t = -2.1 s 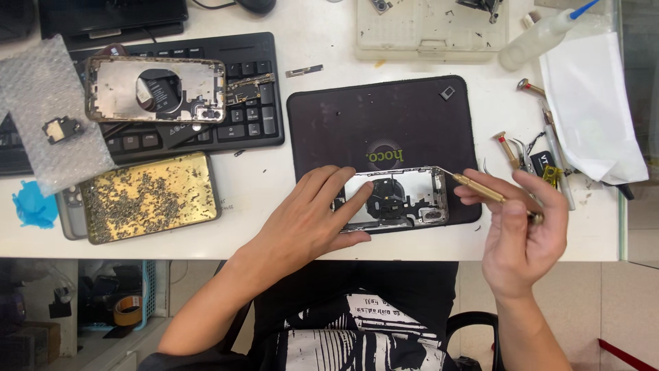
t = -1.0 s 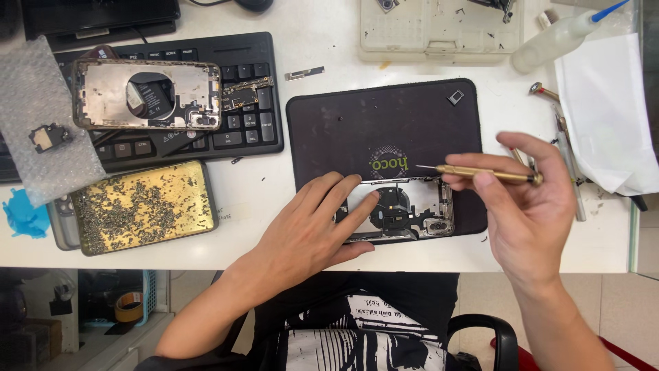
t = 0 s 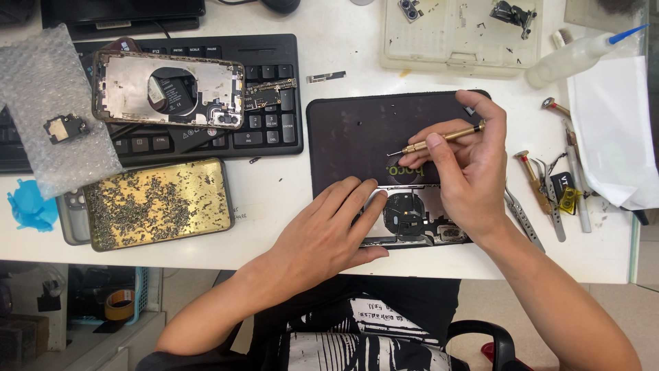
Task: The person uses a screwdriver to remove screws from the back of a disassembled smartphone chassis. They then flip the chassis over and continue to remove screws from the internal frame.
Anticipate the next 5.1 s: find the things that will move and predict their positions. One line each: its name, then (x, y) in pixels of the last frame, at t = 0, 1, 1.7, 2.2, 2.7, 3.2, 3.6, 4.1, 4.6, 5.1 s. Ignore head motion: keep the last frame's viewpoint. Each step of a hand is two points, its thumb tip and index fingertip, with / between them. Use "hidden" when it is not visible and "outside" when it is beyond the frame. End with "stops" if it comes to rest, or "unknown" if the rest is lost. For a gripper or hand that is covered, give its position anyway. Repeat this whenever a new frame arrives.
gold precision screwdriver: (438, 140) (419, 174) (420, 177) (419, 179) (417, 179) (416, 181) (421, 185) (399, 222) (391, 215) (390, 217)
left hand: (385, 257)/(377, 194) (361, 209)/(360, 202) (369, 213)/(363, 206) (370, 213)/(363, 208) (370, 212)/(361, 208) (370, 211)/(359, 208) (373, 217)/(366, 187) (374, 255)/(369, 190) (378, 255)/(365, 188) (380, 259)/(363, 189)
right hand: (434, 136)/(458, 97) (414, 169)/(430, 129) (414, 173)/(427, 134) (410, 178)/(426, 138) (410, 179)/(426, 138) (404, 183)/(423, 142) (416, 183)/(435, 150) (400, 230)/(408, 236) (400, 233)/(396, 233) (398, 231)/(394, 230)

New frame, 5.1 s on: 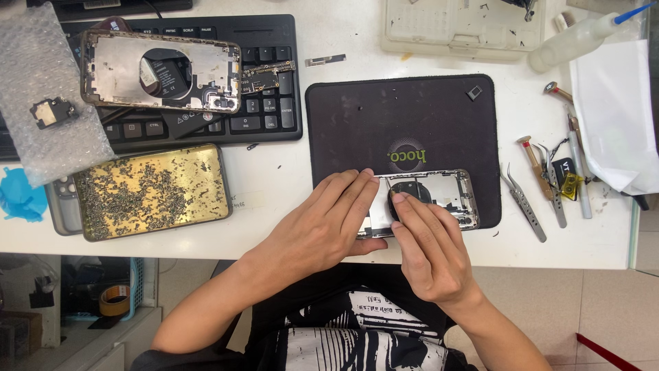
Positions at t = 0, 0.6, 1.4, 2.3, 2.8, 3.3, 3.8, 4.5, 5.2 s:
gold precision screwdriver: (394, 206) (393, 207) (394, 211) (390, 208) (389, 209) (389, 210) (520, 254) (446, 244) (444, 241)
phone chassis with black charging coil: (411, 204) (410, 204) (410, 203) (407, 205) (408, 205) (407, 205) (400, 212) stops
left hand: (384, 249)/(367, 178) (384, 248)/(370, 179) (382, 247)/(371, 182) (377, 246)/(369, 183) (378, 245)/(370, 183) (375, 246)/(371, 182) (369, 253)/(372, 187) (367, 252)/(386, 211) (368, 258)/(383, 216)
right hand: (403, 220)/(399, 219) (391, 228)/(390, 218) (388, 235)/(387, 210) (384, 241)/(381, 213) (383, 242)/(380, 213) (383, 237)/(382, 212) (539, 276)/(554, 253) (439, 239)/(422, 212) (426, 235)/(414, 212)

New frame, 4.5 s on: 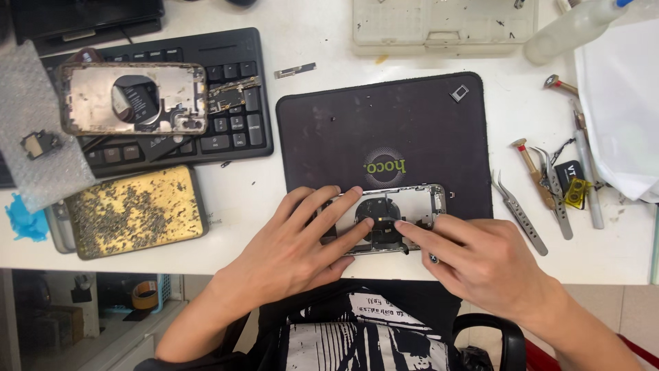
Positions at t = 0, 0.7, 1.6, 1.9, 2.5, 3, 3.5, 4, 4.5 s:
gold precision screwdriver: (433, 257) (433, 252) (438, 265) (456, 226) (425, 240) (426, 238) (428, 229) (430, 238) (432, 248)
left hand: (348, 264)/(366, 222) (351, 270)/(365, 226) (363, 264)/(359, 203) (390, 260)/(393, 227) (372, 278)/(381, 257) (371, 276)/(379, 249) (360, 262)/(360, 220) stops
right hand: (428, 250)/(407, 222) (416, 244)/(400, 221) (410, 259)/(400, 240) (423, 227)/(411, 208) (404, 237)/(404, 222) (404, 234)/(405, 217) (408, 242)/(394, 222) (408, 239)/(396, 220) (414, 230)/(401, 211)

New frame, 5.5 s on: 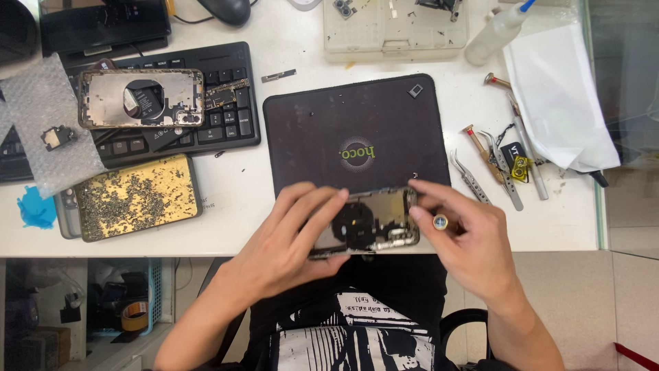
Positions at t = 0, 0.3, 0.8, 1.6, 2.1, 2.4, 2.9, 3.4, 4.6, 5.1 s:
gold precision screwdriver: (443, 223) (441, 267) (427, 260) (435, 254) (437, 248) (433, 246) (437, 243) (437, 230) hidden hidden
phone chassis with black charging coil: (355, 222) (349, 275) (344, 282) (342, 274) (340, 214) (349, 205) (351, 206) (348, 210) (365, 187) (356, 188)
left hand: (342, 259)/(341, 192) (332, 303)/(328, 262) (329, 318)/(323, 264) (329, 312)/(316, 244) (352, 242)/(303, 194) (371, 232)/(315, 186) (360, 207)/(329, 162) (336, 229)/(322, 178) (137, 139)/(125, 51) (134, 149)/(94, 67)
right hand: (416, 212)/(414, 182) (405, 259)/(397, 237) (394, 259)/(386, 252) (404, 245)/(393, 234) (411, 235)/(406, 216) (410, 232)/(407, 213) (414, 229)/(411, 211) (417, 221)/(421, 202) (360, 209)/(408, 167) (339, 218)/(392, 150)

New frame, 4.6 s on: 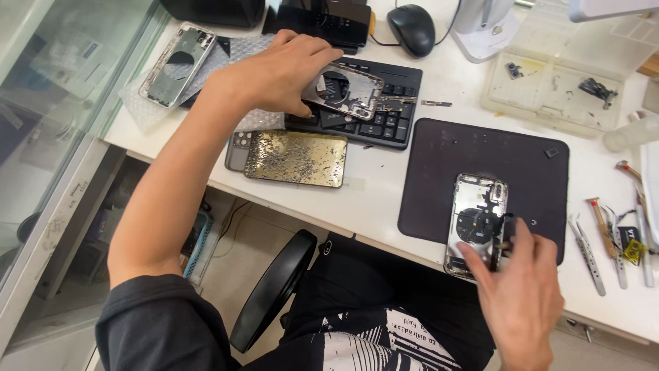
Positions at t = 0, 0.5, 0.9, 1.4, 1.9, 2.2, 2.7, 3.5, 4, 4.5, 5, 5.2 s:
gold precision screwdriver: hidden hidden (493, 207) (477, 160) (459, 110) (603, 203) (583, 280) (515, 271) (466, 237) (462, 238) stops
phone chassis with black charging coil: (476, 227) (469, 224) (464, 208) (374, 115) stops
phone chassis with round hole: (335, 88) (332, 91) (330, 216) (358, 254) (438, 231) (457, 236) (480, 241) (497, 240) (487, 232) stops
left hand: (305, 115)/(339, 50) (311, 120)/(325, 54) (328, 256)/(306, 190) (359, 293)/(337, 225) (452, 260)/(405, 210) (483, 262)/(433, 209) (444, 213)/(511, 206) (439, 262)/(450, 205) (439, 266)/(444, 198) (440, 267)/(445, 198) (435, 269)/(442, 195) (434, 264)/(443, 190)
right hand: (464, 244)/(523, 225) (439, 244)/(517, 204) (448, 242)/(521, 176) (359, 152)/(412, 83) (429, 133)/(482, 67) (583, 204)/(570, 188) (640, 266)/(578, 271) (506, 279)/(521, 269) (470, 254)/(471, 243) (466, 255)/(467, 246) (442, 257)/(459, 239) (446, 250)/(459, 239)

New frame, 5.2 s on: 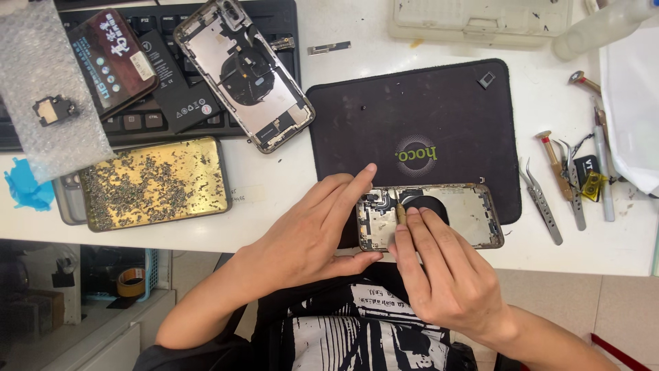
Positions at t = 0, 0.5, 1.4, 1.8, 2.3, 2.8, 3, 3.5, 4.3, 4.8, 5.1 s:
left hand: (377, 262)/(367, 168) (365, 260)/(378, 181) (375, 261)/(377, 170) (376, 262)/(375, 180) (375, 262)/(378, 181) (366, 260)/(379, 182) (366, 256)/(378, 183) (367, 264)/(383, 170) stops
right hand: (389, 238)/(401, 221) (404, 241)/(395, 216) (405, 244)/(405, 227) (408, 242)/(407, 227) (395, 240)/(402, 223) (402, 241)/(393, 221) (401, 247)/(389, 222) (407, 245)/(393, 224) (401, 240)/(390, 225) (395, 251)/(393, 226) (415, 248)/(403, 219)

